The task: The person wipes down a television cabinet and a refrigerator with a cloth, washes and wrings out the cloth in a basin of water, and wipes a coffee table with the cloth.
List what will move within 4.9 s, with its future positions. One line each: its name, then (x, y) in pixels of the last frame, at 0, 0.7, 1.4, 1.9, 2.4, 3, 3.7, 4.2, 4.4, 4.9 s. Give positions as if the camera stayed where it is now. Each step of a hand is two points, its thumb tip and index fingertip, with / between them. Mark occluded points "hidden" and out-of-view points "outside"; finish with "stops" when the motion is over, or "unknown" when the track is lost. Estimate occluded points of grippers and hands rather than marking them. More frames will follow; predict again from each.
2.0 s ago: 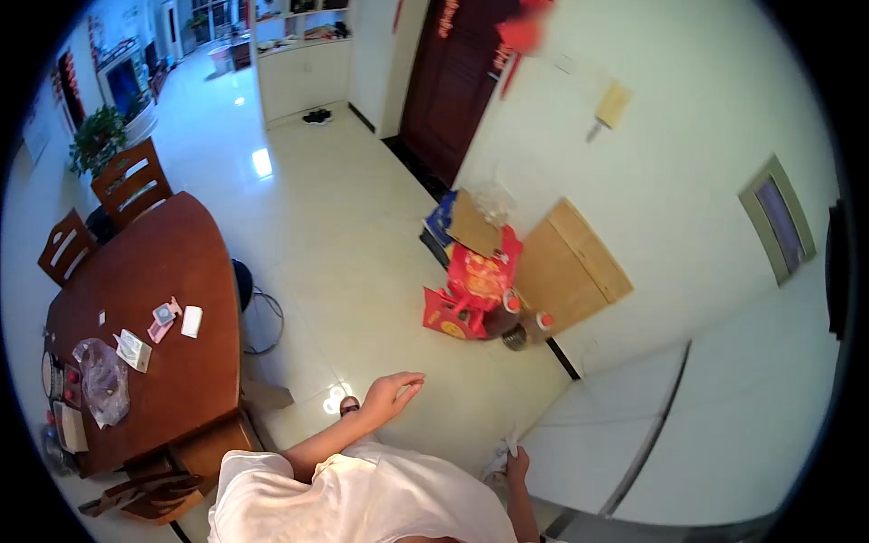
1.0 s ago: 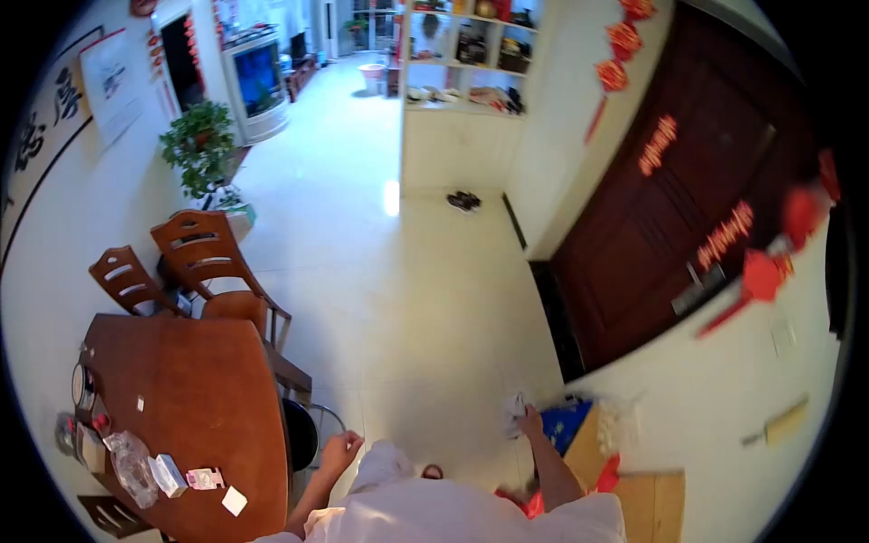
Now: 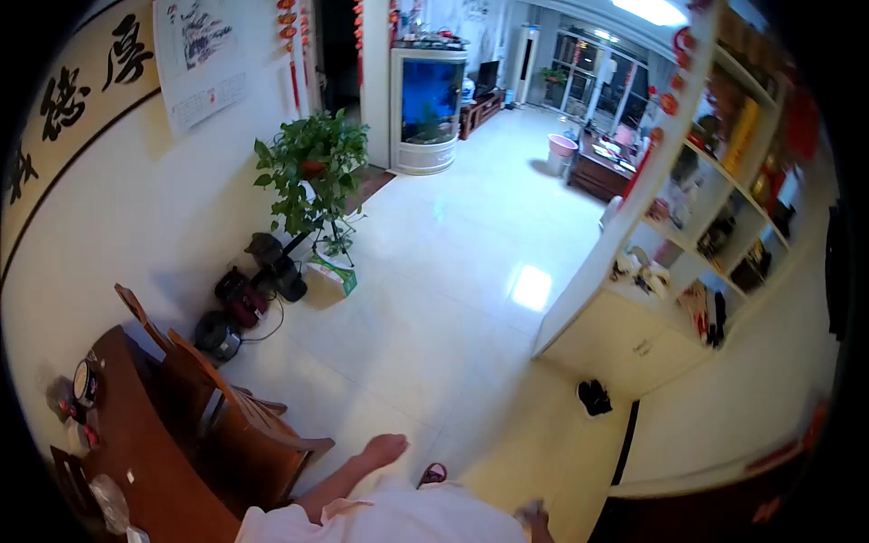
light grey cleaning cloth: (528, 513) (506, 290) (473, 151) (457, 121) (485, 107) (506, 100) (528, 95) (543, 95) (550, 95) (561, 97)
left hand: (407, 445)/(400, 446) (412, 213)/(408, 217) (433, 151)/(431, 152) (456, 121)/(457, 126) (480, 104)/(482, 108) (496, 99)/(497, 101) (521, 94)/(522, 96) (537, 93)/(538, 95) (547, 95)/(548, 96) (561, 90)/(564, 90)
right hand: (519, 509)/(532, 512) (502, 343)/(511, 345) (475, 153)/(477, 151) (462, 117)/(466, 117) (490, 110)/(492, 111) (516, 98)/(516, 98) (537, 94)/(536, 95) (552, 97)/(552, 97) (554, 95)/(553, 95) (561, 103)/(561, 104)

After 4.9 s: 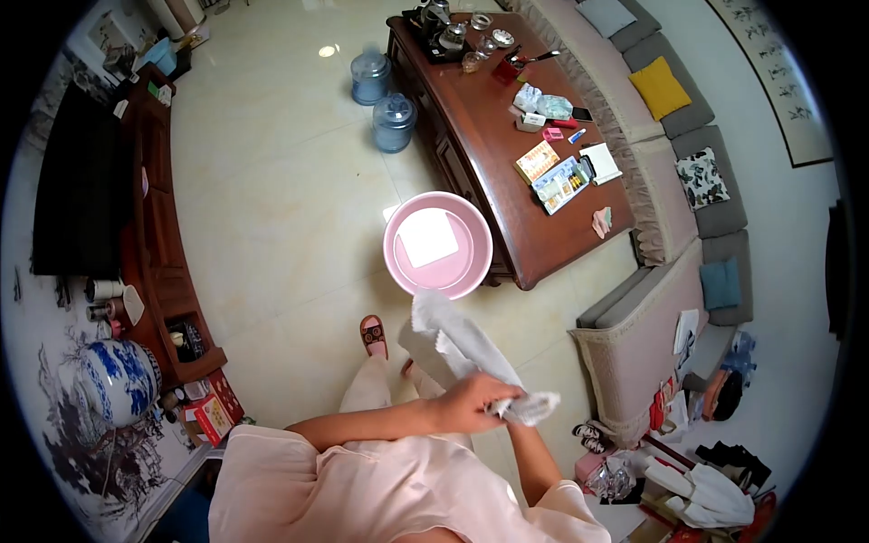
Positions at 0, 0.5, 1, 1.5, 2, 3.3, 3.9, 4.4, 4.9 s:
light grey cleaning cloth: (475, 353) (424, 246) (433, 243) (434, 248) (428, 244) (435, 247) (463, 230) (438, 248) (441, 254)
left hand: (504, 418)/(522, 399) (391, 266)/(379, 249) (423, 280)/(418, 272) (435, 250)/(434, 244) (423, 265)/(409, 265) (394, 240)/(405, 245) (443, 259)/(439, 239) (432, 274)/(428, 264) (441, 252)/(435, 242)
right hand: (479, 355)/(475, 339) (460, 247)/(463, 231) (453, 256)/(454, 254) (455, 265)/(456, 255) (440, 249)/(440, 237) (457, 253)/(458, 254) (485, 232)/(486, 238) (452, 246)/(454, 235) (436, 250)/(434, 243)

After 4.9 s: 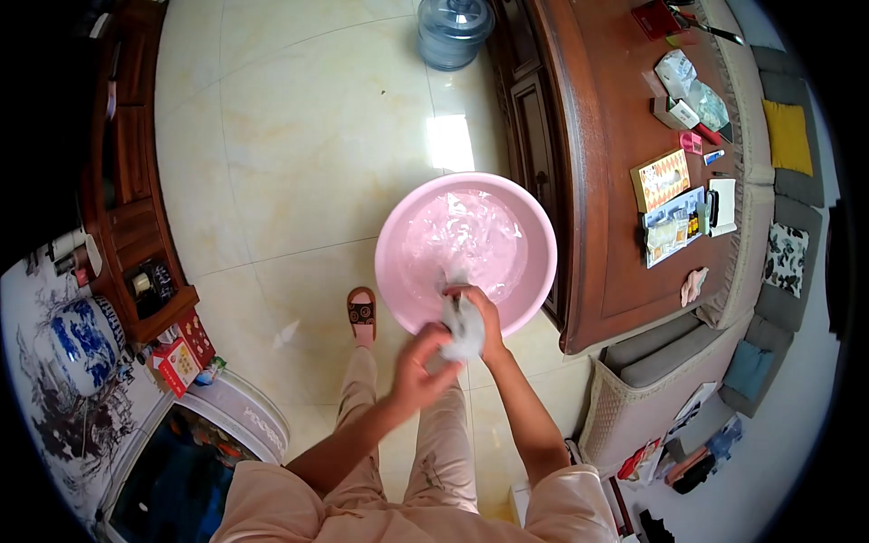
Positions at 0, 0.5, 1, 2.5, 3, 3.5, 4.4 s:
light grey cleaning cloth: (462, 323) (449, 268) (450, 304) (455, 301) (464, 265) (460, 295) (466, 294)
left hand: (456, 357)/(451, 337) (437, 274)/(421, 273) (449, 270)/(460, 275) (453, 269)/(462, 277) (433, 265)/(417, 269) (459, 288)/(464, 289) (478, 317)/(462, 299)
right hand: (454, 312)/(455, 296) (470, 274)/(470, 259) (448, 336)/(442, 321) (445, 302)/(451, 308) (494, 255)/(499, 254) (472, 329)/(481, 302) (456, 275)/(461, 270)

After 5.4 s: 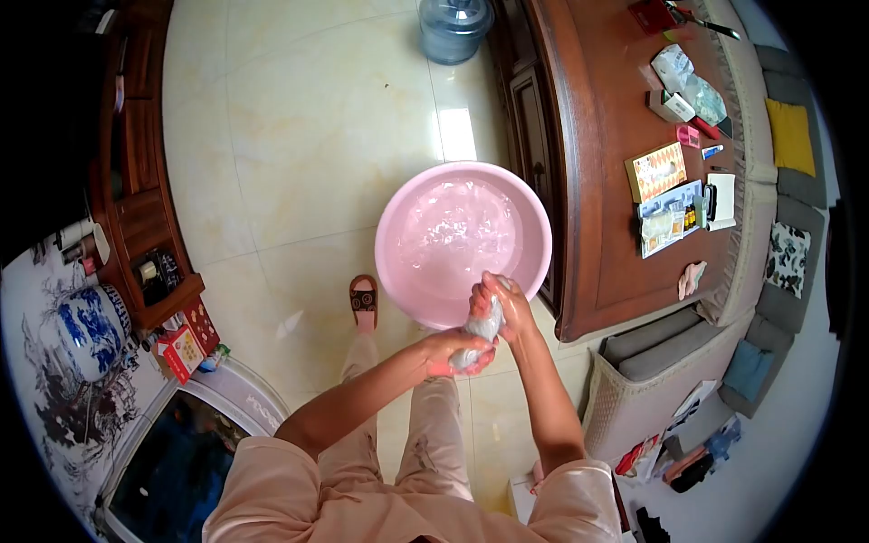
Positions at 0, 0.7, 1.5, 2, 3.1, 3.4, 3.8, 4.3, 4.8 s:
light grey cleaning cloth: (479, 330) (468, 298) (465, 300) (456, 305) (456, 362) (450, 397) (416, 477) (451, 527) (563, 456)
left hand: (485, 344)/(495, 343) (477, 307)/(465, 299) (472, 313)/(459, 304) (461, 323)/(458, 304) (423, 400)/(426, 378) (417, 415)/(424, 383) (375, 452)/(395, 429) (452, 510)/(467, 500) (529, 490)/(535, 478)
right hand: (485, 273)/(488, 294) (470, 254)/(468, 277) (476, 261)/(471, 281) (497, 284)/(488, 278) (480, 373)/(485, 350) (467, 422)/(469, 387) (473, 498)/(446, 455) outside/(472, 515) (572, 457)/(577, 447)

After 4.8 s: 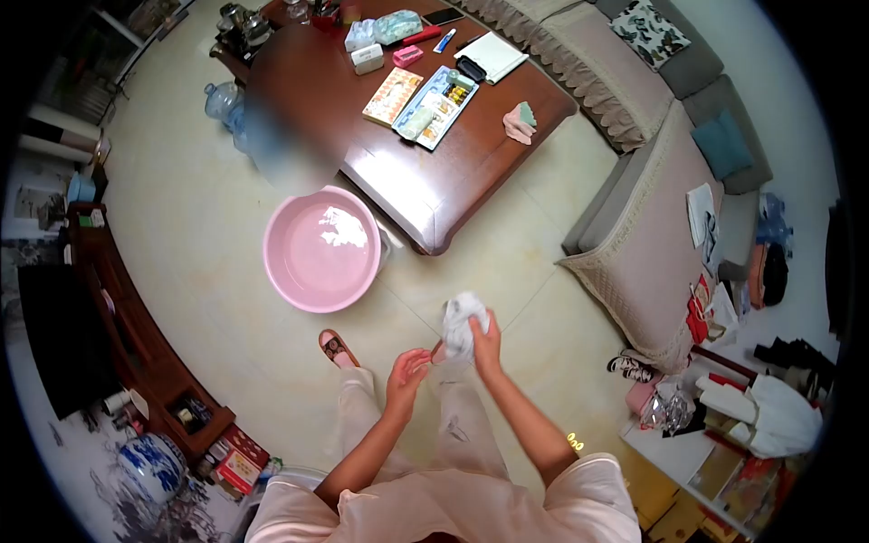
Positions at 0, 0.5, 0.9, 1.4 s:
light grey cleaning cloth: (463, 324) (439, 227) (452, 232) (473, 211)
left hand: (423, 365)/(420, 349) (422, 356)/(417, 347) (426, 262)/(414, 249) (437, 238)/(419, 226)
right hand: (471, 318)/(474, 309) (446, 243)/(437, 235) (461, 247)/(452, 233) (470, 225)/(466, 212)

